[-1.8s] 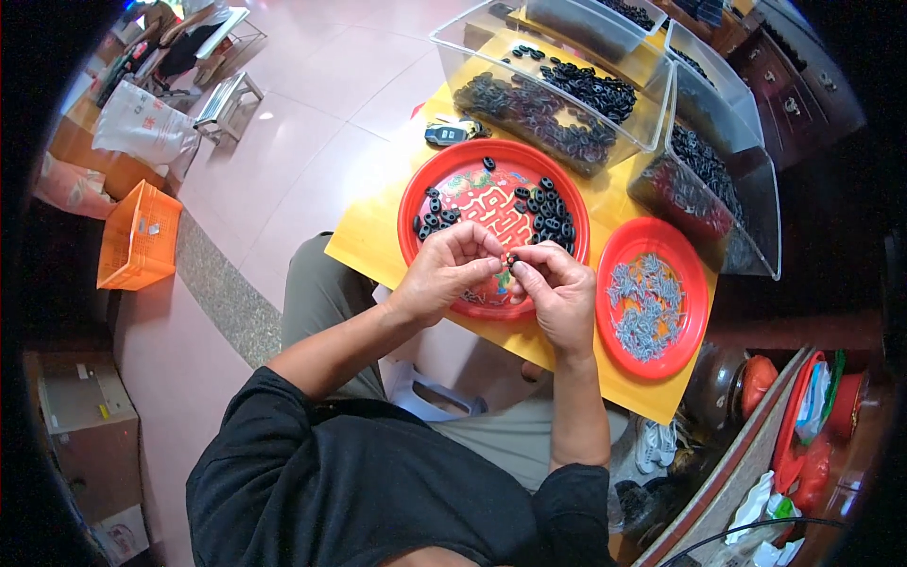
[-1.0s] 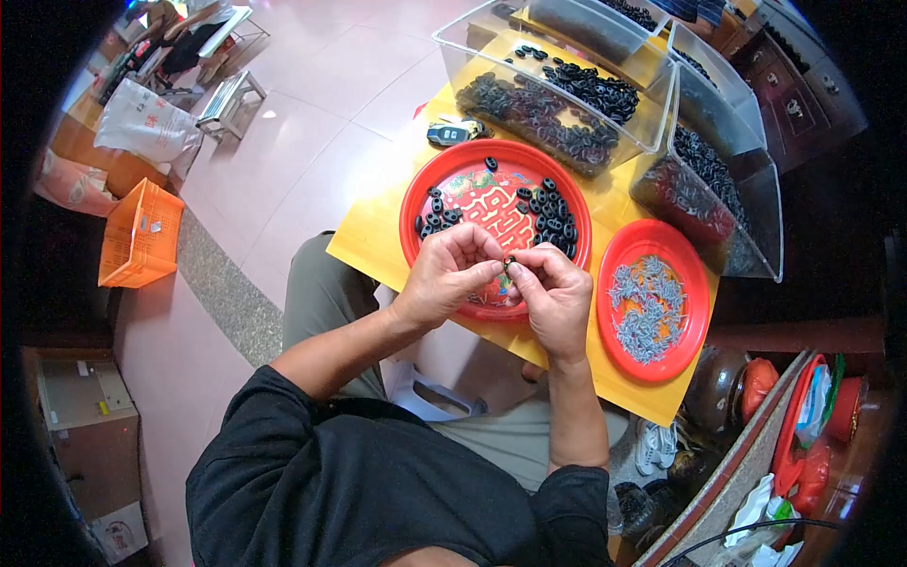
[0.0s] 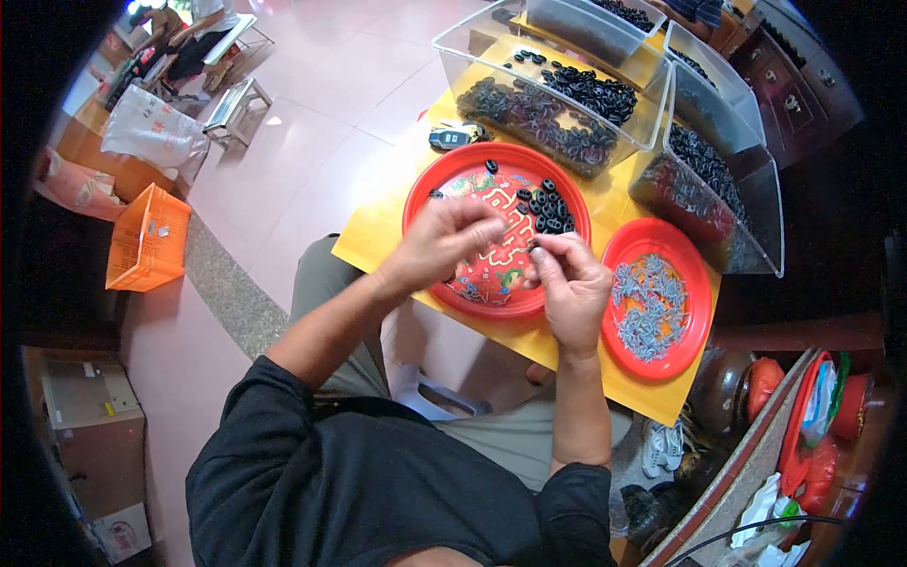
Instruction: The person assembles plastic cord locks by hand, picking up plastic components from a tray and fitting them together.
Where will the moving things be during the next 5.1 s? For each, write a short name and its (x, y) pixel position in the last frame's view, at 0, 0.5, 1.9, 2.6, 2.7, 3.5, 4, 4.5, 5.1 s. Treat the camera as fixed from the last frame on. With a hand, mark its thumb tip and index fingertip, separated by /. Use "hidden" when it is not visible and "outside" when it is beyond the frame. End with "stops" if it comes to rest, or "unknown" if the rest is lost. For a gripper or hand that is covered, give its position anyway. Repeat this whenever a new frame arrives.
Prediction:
small black cord lock plunger: (533, 247) (580, 240) (567, 234) (558, 236) (557, 237) (533, 248) stops
left hand: (493, 227)/(495, 231) (436, 206)/(436, 201) (469, 219)/(475, 202) (490, 228)/(502, 228) (490, 230)/(501, 227) (501, 244)/(504, 242) (500, 242)/(505, 248) stops
right hand: (538, 250)/(536, 240) (581, 247)/(581, 234) (568, 240)/(568, 229) (559, 244)/(559, 232) (558, 244)/(559, 232) (536, 252)/(538, 235) (534, 250)/(533, 234) stops

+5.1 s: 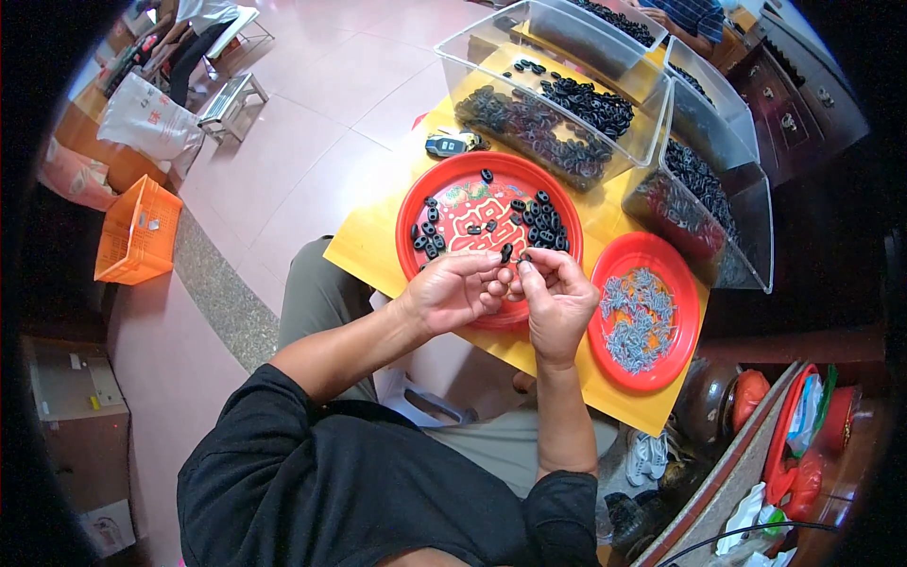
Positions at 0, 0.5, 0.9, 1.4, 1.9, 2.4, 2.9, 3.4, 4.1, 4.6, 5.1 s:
small black cord lock plunger: (524, 258) (522, 259) (513, 261) (502, 269) (496, 294) (668, 247) hidden hidden hidden hidden hidden
black oval cord lock housing: (506, 252) (510, 255) (508, 254) (498, 265) (493, 293) (666, 245) hidden hidden hidden hidden hidden
small black cord lock plunger: hidden hidden hidden hidden hidden hidden hidden hidden (491, 228) (537, 252) (542, 254)
black oval cord lock housing: hidden hidden hidden hidden hidden hidden hidden (453, 249) (465, 245) (477, 225) (477, 225)
left hand: (493, 254)/(502, 263) (499, 254)/(500, 261) (499, 256)/(496, 259) (491, 270)/(484, 271) (486, 295)/(482, 295) (443, 224)/(443, 222) (436, 241)/(434, 235) (447, 248)/(449, 235) (459, 249)/(454, 239) (481, 304)/(482, 293) (480, 304)/(491, 291)
right hand: (526, 265)/(527, 253) (522, 266)/(524, 253) (514, 263)/(518, 253) (500, 278)/(508, 258) (488, 307)/(489, 280) (663, 254)/(675, 230) (738, 207)/(747, 194) (513, 266)/(512, 258) (497, 227)/(510, 223) (546, 260)/(543, 246) (545, 263)/(547, 253)

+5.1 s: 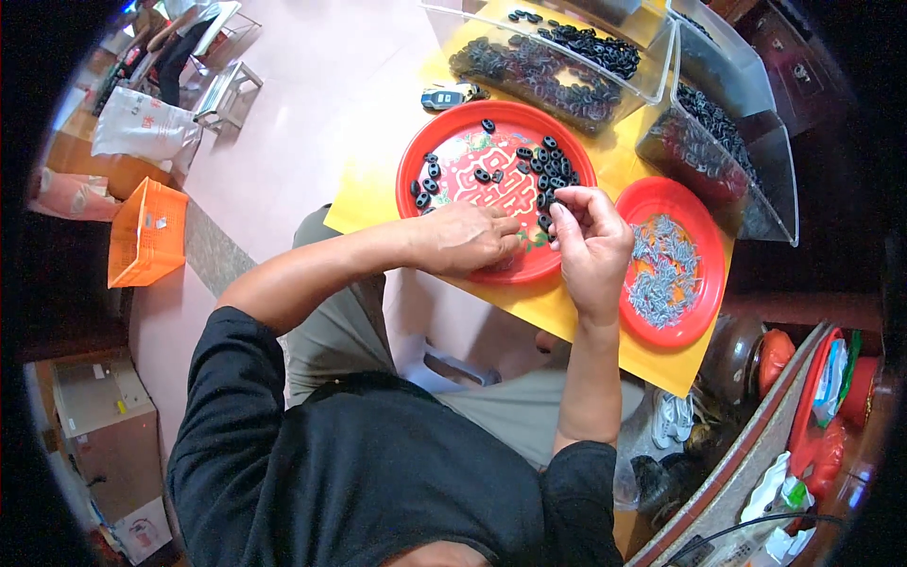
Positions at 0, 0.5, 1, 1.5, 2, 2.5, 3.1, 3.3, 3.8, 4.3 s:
small black cord lock plunger: (553, 200) (544, 201) (524, 224) (521, 234) (571, 211) (575, 208) (533, 220) (527, 223) stops
black oval cord lock housing: (482, 176) (482, 176) (482, 176) (482, 176) (482, 176) (488, 175) (508, 205) (511, 209) (513, 214) (514, 216)
left hand: (491, 258)/(502, 243) (505, 208)/(504, 202) (512, 214)/(511, 196) (516, 231)/(518, 212) (450, 158)/(456, 139) (481, 181)/(483, 165) (495, 204)/(507, 200) (497, 209)/(515, 202) (504, 216)/(517, 211) (507, 223)/(502, 233)
right hand: (556, 209)/(558, 198) (553, 206)/(545, 198) (523, 227)/(540, 194) (519, 236)/(536, 218) (570, 218)/(569, 204) (576, 213)/(574, 200) (539, 218)/(534, 204) (533, 219)/(529, 207) (524, 224)/(524, 214) (522, 227)/(527, 211)

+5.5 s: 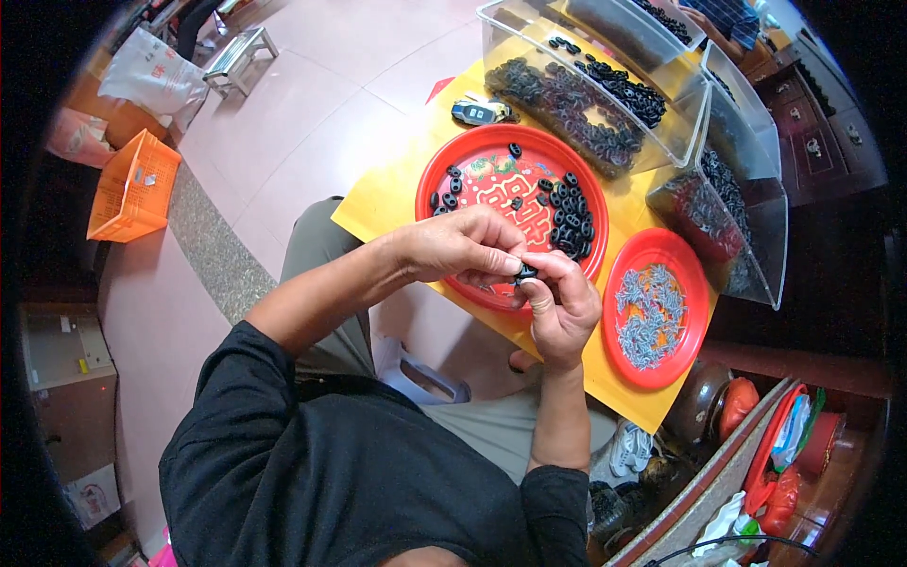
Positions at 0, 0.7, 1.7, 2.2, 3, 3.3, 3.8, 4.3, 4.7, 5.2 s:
small black cord lock plunger: (516, 203) (516, 203) (575, 219) (588, 239) (554, 247) (540, 245) (536, 245) (529, 242) (542, 236) (557, 236)
left hand: (524, 267)/(511, 279) (471, 197)/(466, 204) (531, 214)/(526, 203) (535, 252)/(541, 251) (528, 251)/(520, 252) (529, 241)/(523, 249) (528, 242)/(518, 245) (522, 240)/(513, 236) (486, 197)/(497, 201) (442, 216)/(440, 210)
right hand: (522, 275)/(528, 258) (774, 272)/(784, 256) (579, 227)/(580, 219) (589, 240)/(594, 236) (563, 243)/(562, 237) (545, 249)/(541, 238) (542, 249)/(537, 243) (531, 247)/(528, 242) (548, 239)/(545, 234) (566, 242)/(564, 236)

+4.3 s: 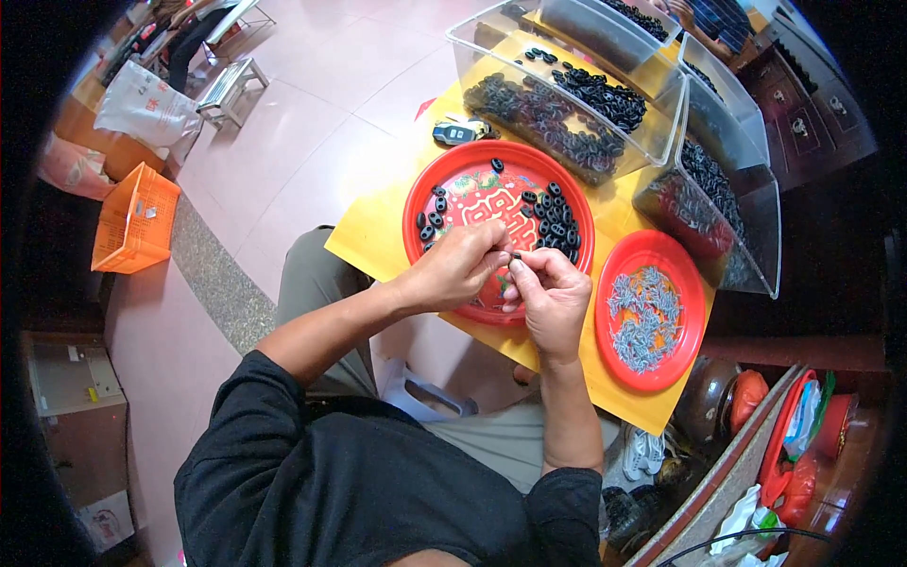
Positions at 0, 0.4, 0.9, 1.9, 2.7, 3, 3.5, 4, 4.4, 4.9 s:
small black cord lock plunger: (516, 257) (529, 250) (543, 249) (541, 254) (524, 251) stops
black oval cord lock housing: hidden hidden hidden (495, 251) (501, 256) (506, 256) (508, 254) (512, 253) stops
left hand: (506, 256)/(498, 252) (468, 217)/(480, 219) (428, 239)/(426, 233) (490, 254)/(494, 243) (491, 243)/(496, 245) (496, 242)/(502, 248) (501, 245)/(505, 247) (502, 244)/(506, 245) (507, 253)/(513, 264) (503, 246)/(507, 257)
right hand: (516, 262)/(512, 257) (532, 252)/(529, 247) (549, 253)/(547, 248) (542, 258)/(541, 252) (529, 255)/(525, 245) (528, 252)/(525, 244) (531, 250)/(530, 240) (525, 251)/(526, 243) (528, 253)/(527, 244) (510, 270)/(523, 237)

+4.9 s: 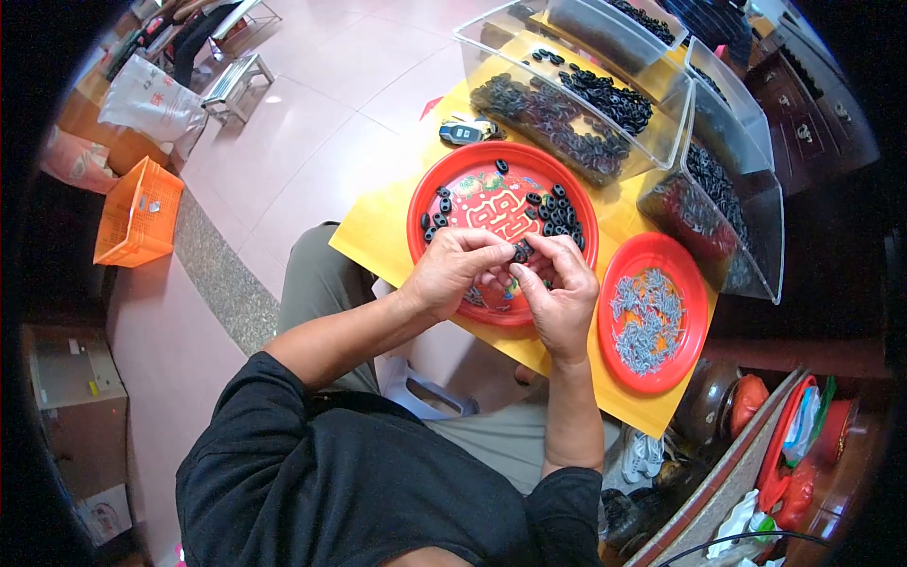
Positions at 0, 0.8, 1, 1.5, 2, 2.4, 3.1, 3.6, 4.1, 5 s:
small black cord lock plunger: (526, 251) (526, 251) (525, 253) (528, 260) (781, 241) hidden hidden hidden hidden hidden
black oval cord lock housing: (522, 252) (523, 251) (522, 254) (525, 261) (781, 241) hidden hidden hidden hidden hidden
black oval cord lock housing: hidden hidden hidden hidden hidden hidden (450, 235) (452, 236) (487, 255) (487, 255)
left hand: (508, 245)/(512, 257) (509, 245)/(514, 256) (509, 249)/(514, 258) (513, 256)/(515, 268) (420, 223)/(422, 217) (436, 252)/(433, 239) (420, 195)/(415, 192) (422, 213)/(419, 209) (444, 234)/(439, 225) (435, 220)/(432, 211)
right hand: (515, 270)/(528, 237) (515, 267)/(529, 234) (516, 268)/(528, 238) (517, 275)/(528, 248) (774, 245)/(789, 232) (715, 249)/(718, 244) (453, 265)/(451, 259) (464, 240)/(461, 229) (516, 259)/(523, 246) (513, 270)/(520, 257)

